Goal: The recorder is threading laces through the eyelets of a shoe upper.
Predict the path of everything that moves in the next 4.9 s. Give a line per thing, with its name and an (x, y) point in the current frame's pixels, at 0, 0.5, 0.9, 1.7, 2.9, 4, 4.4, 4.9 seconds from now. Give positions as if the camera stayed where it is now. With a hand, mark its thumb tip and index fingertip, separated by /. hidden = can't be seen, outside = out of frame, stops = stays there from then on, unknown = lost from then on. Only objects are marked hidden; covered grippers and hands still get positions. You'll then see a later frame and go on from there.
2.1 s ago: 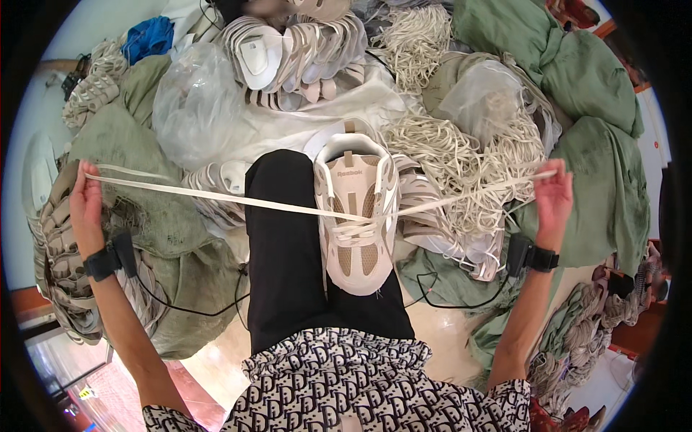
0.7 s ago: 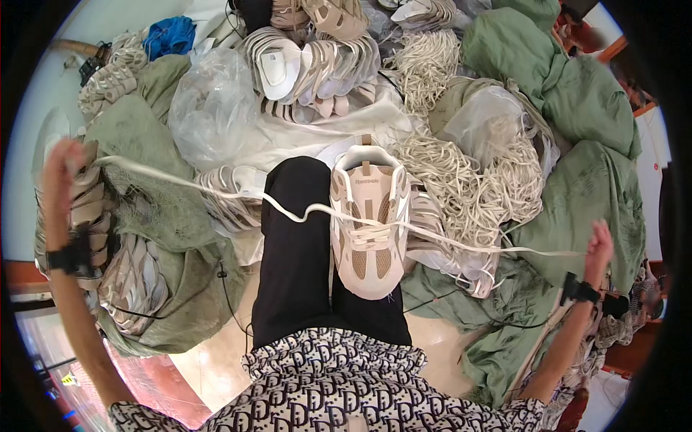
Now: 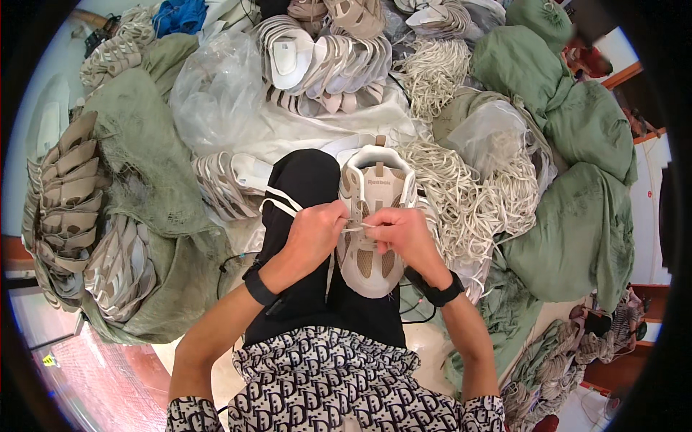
beige and white sneaker upper: (375, 216) (372, 218) (362, 217) (351, 221) (351, 217) (356, 223) stops
flat cream shoelace: (359, 228) (361, 236) (349, 239) (345, 241) (296, 224) (362, 234) (347, 244) (365, 234)
left hand: (342, 218)/(342, 214) (339, 237)/(346, 225) (335, 234)/(334, 231) (323, 223)/(312, 222) (364, 223)/(363, 221) (302, 111)/(312, 102) (130, 102)/(129, 92) (342, 238)/(351, 228)
right hand: (370, 230)/(366, 229) (364, 237)/(361, 241) (358, 243)/(356, 249) (370, 244)/(368, 237) (370, 233)/(375, 233) (389, 213)/(385, 210) (521, 207)/(521, 206) (381, 221)/(379, 215)

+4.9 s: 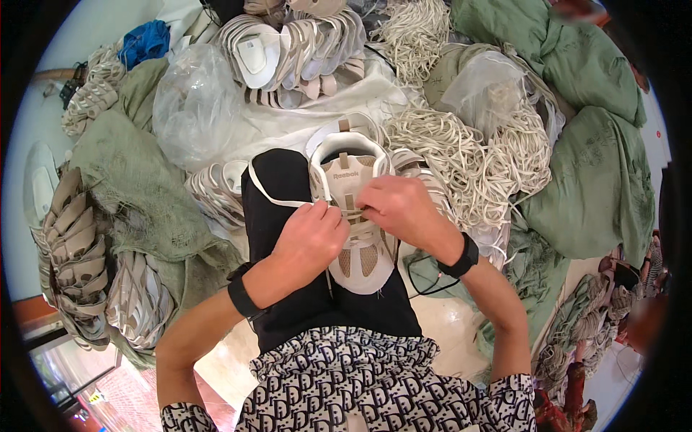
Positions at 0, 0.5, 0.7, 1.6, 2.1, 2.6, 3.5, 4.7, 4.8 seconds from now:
flat cream shoelace: (356, 227) (354, 225) (344, 229) (332, 216) (337, 227) (333, 221) (352, 223) (356, 220) (356, 220)
left hand: (333, 235)/(339, 224) (331, 233)/(334, 228) (319, 238)/(328, 232) (299, 222)/(303, 213) (332, 218)/(340, 219) (331, 237)/(330, 242) (320, 228)/(317, 222) (318, 214)/(335, 193) (323, 213)/(337, 198)
right hand: (371, 209)/(367, 204) (370, 221)/(364, 212) (351, 228)/(342, 216) (349, 226)/(345, 214) (345, 228)/(347, 225) (337, 234)/(340, 225) (383, 214)/(381, 210) (394, 227)/(385, 217) (388, 228)/(374, 217)

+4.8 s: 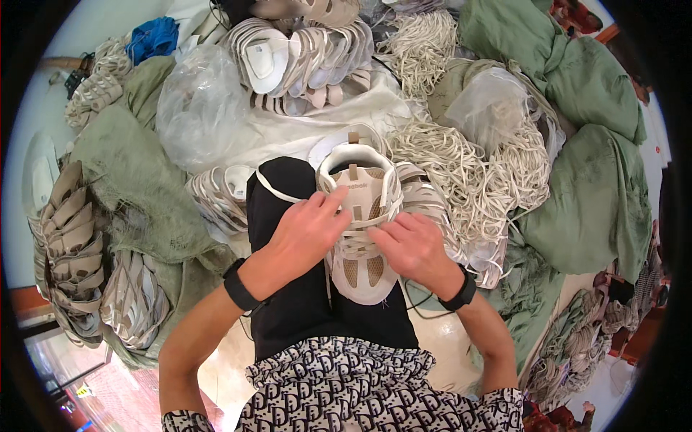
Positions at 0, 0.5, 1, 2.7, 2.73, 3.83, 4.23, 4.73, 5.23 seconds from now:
flat cream shoelace: (359, 232) (358, 233) (359, 232) (366, 221) (365, 221) (363, 225) (359, 226) (376, 216) (354, 225)
left hand: (327, 224)/(341, 210) (333, 220)/(338, 211) (326, 207)/(323, 201) (124, 188)/(122, 177) (131, 193)/(128, 183) (40, 218)/(36, 207) (35, 229)/(32, 219) (188, 177)/(194, 171) (327, 218)/(326, 217)
right hand: (390, 241)/(378, 231) (390, 256)/(383, 246) (396, 258)/(402, 252) (438, 197)/(437, 202) (437, 198)/(436, 203) (406, 164)/(399, 161) (567, 167)/(564, 159) (640, 228)/(639, 217) (371, 223)/(369, 222)

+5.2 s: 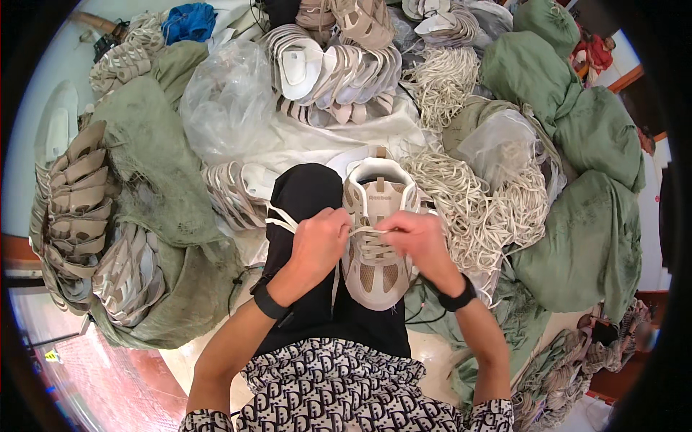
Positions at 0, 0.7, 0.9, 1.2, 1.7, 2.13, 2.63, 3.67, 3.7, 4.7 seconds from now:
beige and white sneaker upper: (378, 232) (374, 231) (372, 232) (364, 236) (360, 235) (355, 236) (350, 237) (365, 237) stops
flat cream shoelace: (369, 234) (360, 247) (366, 247) (367, 247) (375, 248) (376, 249) (379, 244) (371, 232) stops
left hand: (344, 225)/(343, 224) (342, 242)/(345, 239) (351, 242)/(353, 235) (347, 239)/(339, 232) (353, 243)/(354, 238) (370, 227)/(369, 227) (375, 228)/(371, 228) (145, 157)/(151, 148) (134, 157)/(139, 149) (341, 229)/(342, 226)
right hand: (386, 235)/(384, 234) (367, 252)/(366, 250) (372, 255)/(370, 252) (394, 244)/(392, 239) (394, 243)/(393, 241) (392, 238)/(396, 239) (391, 240)/(394, 229) (539, 203)/(535, 201) (545, 206)/(541, 205) (440, 208)/(437, 200)

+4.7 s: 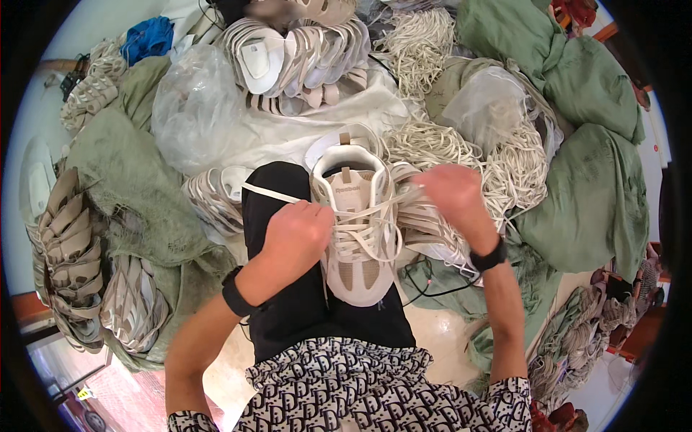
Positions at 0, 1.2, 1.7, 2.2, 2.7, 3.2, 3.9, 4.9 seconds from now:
flat cream shoelace: (355, 225) (353, 223) (356, 223) (386, 193) (385, 195) (371, 236) (342, 244) (355, 235)
left hand: (323, 226)/(324, 223) (222, 198)/(228, 190) (246, 170)/(248, 165) (406, 169)/(400, 148) (328, 73)/(345, 88) (92, 123)/(98, 112) (41, 172)/(41, 165) (340, 215)/(348, 206)
right hand: (427, 189)/(422, 181) (410, 212)/(403, 191) (436, 187)/(428, 183) (403, 163)/(407, 92) (397, 174)/(397, 128) (589, 204)/(593, 206) (610, 229)/(611, 218) (366, 226)/(364, 216)

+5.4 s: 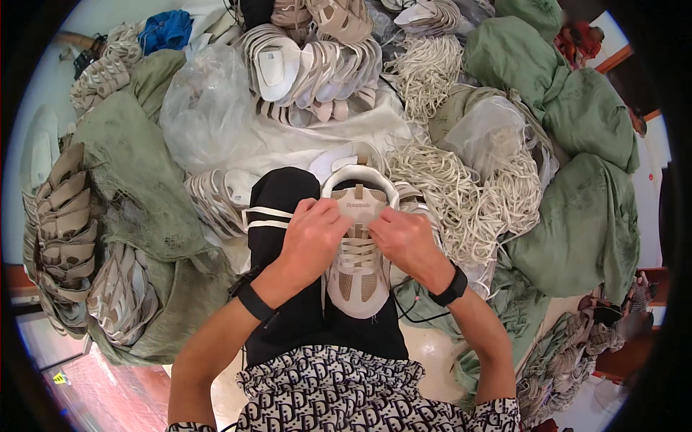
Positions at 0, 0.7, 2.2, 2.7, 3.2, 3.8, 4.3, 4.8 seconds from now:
flat cream shoelace: (357, 245) (352, 250) (350, 249) (350, 251) (349, 254) (362, 254) (297, 242) (295, 244)
left hand: (340, 231)/(347, 222) (336, 234)/(339, 226) (334, 226)/(339, 224) (335, 228)/(341, 224) (337, 229)/(342, 228) (344, 261)/(350, 244) (346, 270)/(352, 251) (349, 274)/(354, 258)
right hand: (378, 230)/(384, 234) (366, 234)/(368, 233) (368, 227)/(362, 221) (364, 227)/(362, 223) (363, 229)/(361, 226) (372, 227)/(372, 213) (351, 225)/(354, 210) (361, 229)/(346, 199)

